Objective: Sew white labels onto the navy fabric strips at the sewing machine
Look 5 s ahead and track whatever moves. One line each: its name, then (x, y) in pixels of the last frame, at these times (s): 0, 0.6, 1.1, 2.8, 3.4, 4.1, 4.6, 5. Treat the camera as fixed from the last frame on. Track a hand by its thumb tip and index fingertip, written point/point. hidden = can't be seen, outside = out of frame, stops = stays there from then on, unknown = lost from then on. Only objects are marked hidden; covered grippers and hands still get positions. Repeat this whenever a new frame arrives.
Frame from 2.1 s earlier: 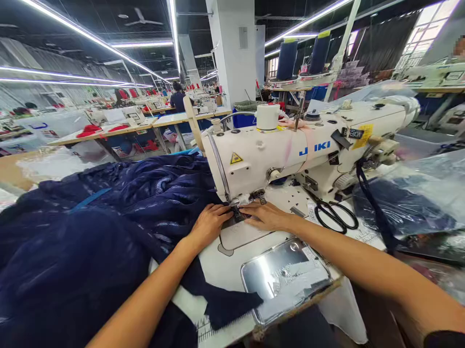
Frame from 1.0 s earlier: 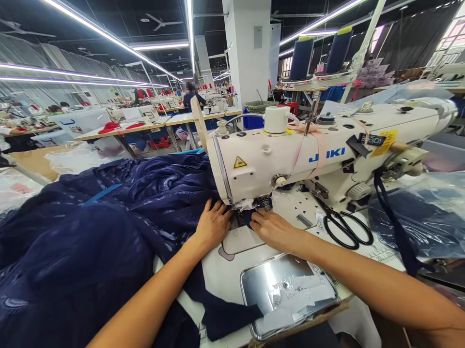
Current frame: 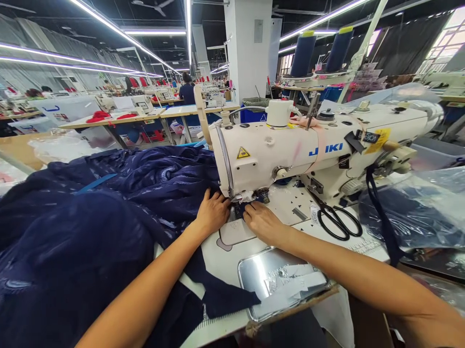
black scissors: (334, 217) (334, 217) (330, 213) (272, 207) (258, 268) (284, 258) (339, 215) (343, 237)
navy fabric strip with sewn white label: (238, 210) (241, 209) (248, 202) (242, 208) (201, 204) (213, 206) (251, 254) (250, 254)
left hand: (227, 208)/(229, 207) (222, 196)/(226, 194) (225, 189)/(228, 183) (222, 182)/(222, 186) (204, 213)/(200, 219) (211, 222)/(211, 218) (231, 239)/(241, 246) (229, 241)/(234, 249)
right hand: (250, 219)/(248, 219) (256, 217)/(258, 212) (334, 219)/(334, 216) (274, 209)/(277, 204) (242, 234)/(253, 248) (262, 241)/(273, 245) (328, 215)/(329, 215) (297, 212)/(299, 212)

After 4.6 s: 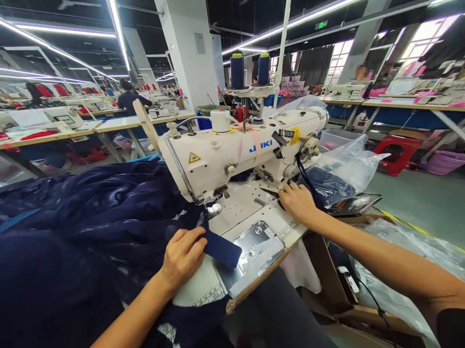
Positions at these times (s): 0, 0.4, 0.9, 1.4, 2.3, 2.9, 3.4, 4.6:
black scissors: (278, 195) (282, 209) stops
navy fabric strip with sewn white label: (220, 247) (220, 250) (209, 249) (167, 255) (183, 259) (177, 257) (191, 245) (193, 260)
left hand: (200, 241)/(210, 244) (199, 244)/(205, 250) (194, 250)/(204, 243) (186, 245)/(181, 247) (162, 252)/(170, 241) (184, 249)/(188, 246) (182, 252)/(176, 271) (194, 252)/(199, 244)
right hand: (279, 199)/(280, 199) (258, 203)/(259, 203) (218, 244)/(232, 248) (203, 232)/(214, 245) (198, 225)/(212, 235) (198, 226)/(212, 235) (207, 235)/(220, 241) (200, 243)/(194, 233)

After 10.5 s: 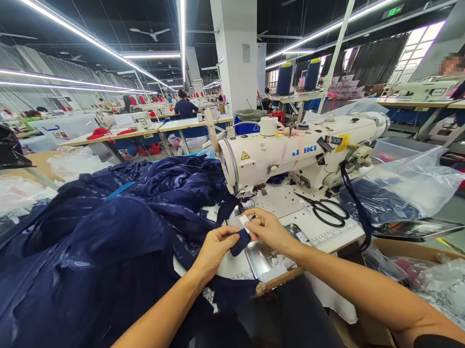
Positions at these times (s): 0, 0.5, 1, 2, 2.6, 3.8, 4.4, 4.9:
black scissors: (325, 210) (325, 210) (325, 210) (325, 210) (325, 210) (308, 208) (259, 220) (265, 221)
navy fabric strip with sewn white label: (240, 240) (247, 233) (244, 239) (249, 231) (250, 229) (218, 216) (217, 217) (224, 215)
left hand: (243, 237)/(243, 233) (241, 234)/(240, 231) (240, 237)/(241, 239) (219, 227)/(227, 218) (247, 241)/(243, 219) (230, 225)/(231, 223) (229, 224)/(231, 220) (232, 225)/(237, 221)
right hand: (246, 223)/(243, 217) (263, 209)/(259, 208) (246, 232)/(246, 237) (252, 223)/(255, 226) (250, 225)/(253, 226) (307, 213)/(312, 213) (259, 224)/(267, 219) (265, 224)/(269, 220)

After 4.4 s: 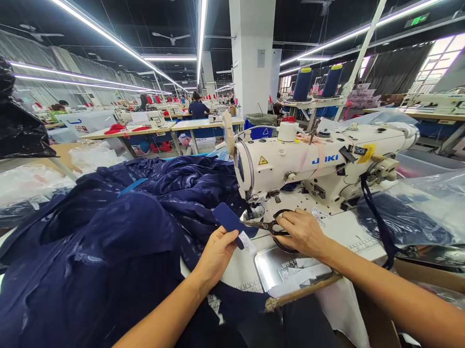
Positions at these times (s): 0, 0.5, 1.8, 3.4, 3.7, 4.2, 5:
black scissors: (275, 228) (281, 230) (328, 218) (346, 219) stops
navy fabric strip with sewn white label: (230, 221) (237, 220) (236, 254) (236, 193) hidden hidden hidden
navy garment piece: (241, 304) (241, 304) (241, 304) (241, 304) (242, 304) (261, 228) (264, 226)
left hand: (242, 230)/(244, 225) (246, 231)/(250, 227) (231, 235)/(235, 238) (237, 189)/(236, 180) (233, 299)/(240, 287) (270, 228)/(268, 235) (266, 225)/(265, 231)
right hand: (272, 232)/(280, 228) (278, 233)/(282, 229) (325, 221)/(332, 226) (290, 218)/(290, 221) (289, 212)/(293, 222) (312, 239)/(313, 245) (279, 294)/(283, 290)

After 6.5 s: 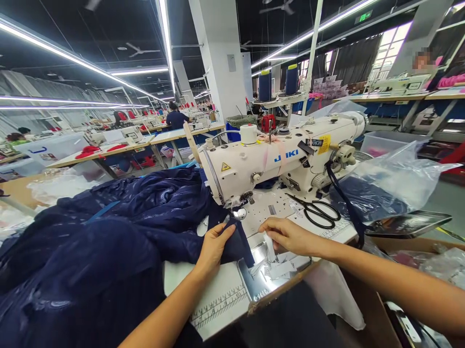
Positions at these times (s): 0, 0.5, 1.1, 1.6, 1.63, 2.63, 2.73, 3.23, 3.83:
navy garment piece: (236, 243) (239, 252) (238, 249) (239, 250) (240, 250) (229, 215) (227, 223) (213, 233) (213, 232)
white label: (269, 246) (267, 248) (239, 238) (236, 235) (236, 234) hidden hidden (236, 228) (235, 229)
short navy fabric strip: hidden hidden hidden hidden hidden hidden hidden (254, 221) (246, 226)
left hand: (238, 227)/(236, 230) (246, 235)/(245, 239) (241, 230)/(241, 234) (241, 230)/(240, 233) (241, 230)/(241, 233) (239, 225)/(241, 229) (245, 226)/(244, 234) (235, 235)/(234, 242) (232, 236)/(232, 241)
right hand: (267, 234)/(259, 236) (271, 243)/(274, 246) (247, 224)/(247, 236) (244, 221)/(237, 219) (243, 221)/(237, 221) unknown

